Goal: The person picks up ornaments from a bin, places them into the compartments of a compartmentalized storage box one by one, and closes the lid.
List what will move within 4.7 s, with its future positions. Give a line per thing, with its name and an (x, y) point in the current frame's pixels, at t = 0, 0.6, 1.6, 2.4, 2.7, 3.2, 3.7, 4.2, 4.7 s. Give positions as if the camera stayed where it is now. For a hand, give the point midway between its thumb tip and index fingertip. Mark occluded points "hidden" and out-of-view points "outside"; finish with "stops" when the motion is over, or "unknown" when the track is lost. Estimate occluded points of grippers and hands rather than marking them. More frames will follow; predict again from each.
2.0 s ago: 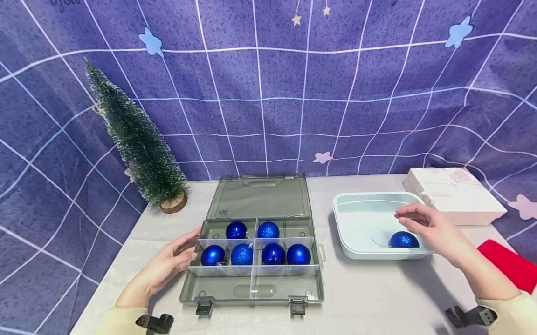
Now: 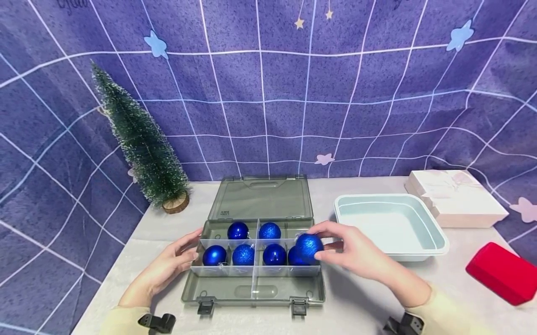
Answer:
glittery blue ball ornament: (309, 248) (245, 279) (225, 283) stops
left hand: (194, 244) (194, 243) (193, 242) (194, 243) (193, 237) (192, 200) (199, 191) (203, 196) (204, 196)
right hand: (304, 245) (240, 276) (217, 283) (218, 286) (223, 268) (273, 206) (307, 187) (304, 194) (303, 195)

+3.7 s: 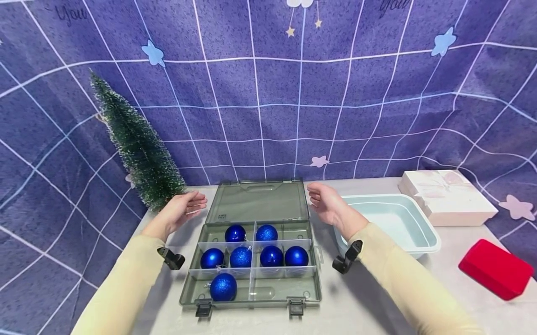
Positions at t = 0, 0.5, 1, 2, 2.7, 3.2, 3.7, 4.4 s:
gray compartment storage box with hinged lid: (254, 244) (254, 243) (254, 241) (253, 232) (251, 237) (251, 247) (251, 257) (253, 261)
left hand: (196, 194) (201, 200) (202, 199) (190, 188) (174, 192) (171, 206) (159, 237) (171, 282)
right hand: (302, 189) (300, 195) (299, 197) (305, 189) (312, 188) (311, 197) (316, 226) (316, 279)

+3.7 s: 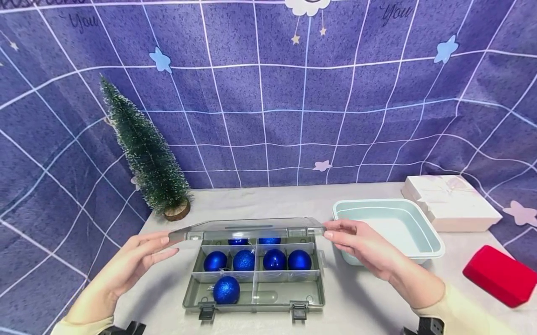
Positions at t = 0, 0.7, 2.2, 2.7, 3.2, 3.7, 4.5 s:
left hand: (165, 239) (175, 284) (279, 309) (279, 310) (280, 311) (279, 310) (273, 311)
right hand: (319, 230) (320, 283) (300, 327) (298, 324) (298, 330) (291, 306) (293, 304)

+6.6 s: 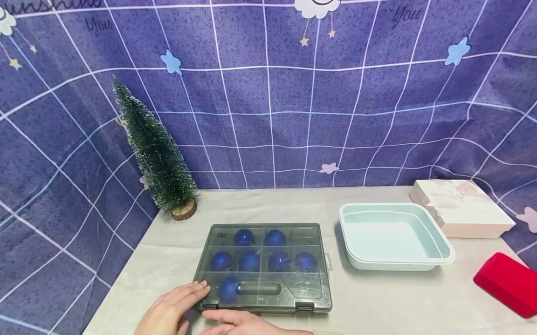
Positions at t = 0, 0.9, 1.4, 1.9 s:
right hand: (204, 325) (208, 303) stops

